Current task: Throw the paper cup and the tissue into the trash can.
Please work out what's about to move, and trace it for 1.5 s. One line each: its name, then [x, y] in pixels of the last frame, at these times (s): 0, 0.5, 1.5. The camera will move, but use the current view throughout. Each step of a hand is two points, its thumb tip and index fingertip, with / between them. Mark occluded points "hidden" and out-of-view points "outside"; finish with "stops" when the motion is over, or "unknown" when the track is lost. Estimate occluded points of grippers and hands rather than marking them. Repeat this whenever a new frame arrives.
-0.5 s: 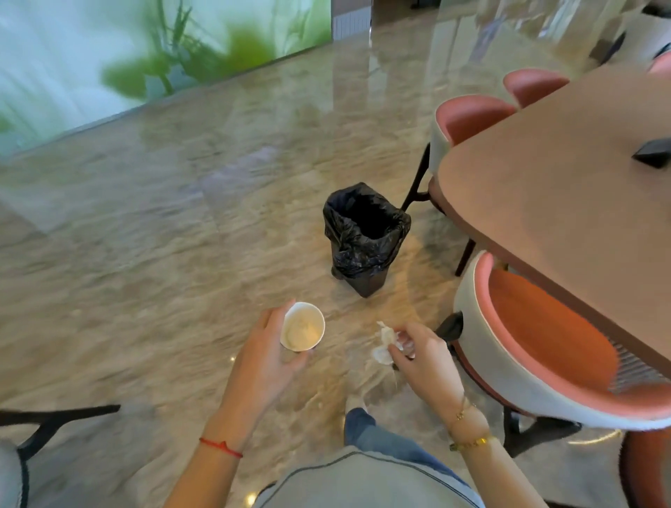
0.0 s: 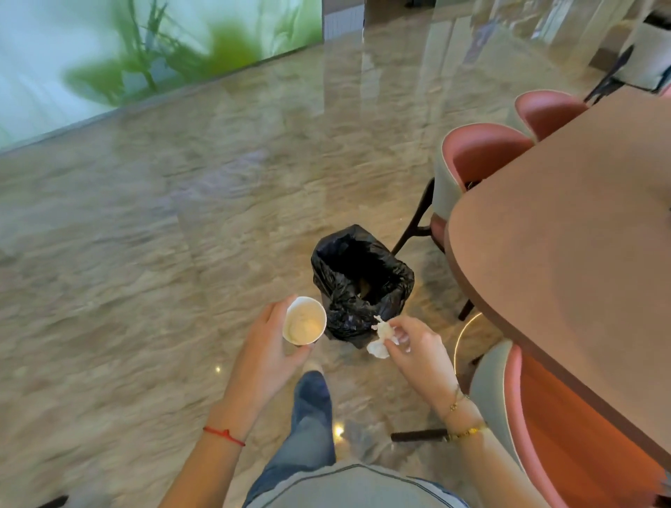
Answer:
paper cup: [304, 320] [326, 203] [352, 190]
crumpled white tissue: [383, 338] [373, 230] hidden
left hand: [314, 344]/[299, 294] [331, 222]/[328, 194] [334, 181]/[335, 166]
right hand: [388, 339]/[386, 331] [377, 229]/[379, 227] [391, 186]/[395, 177]

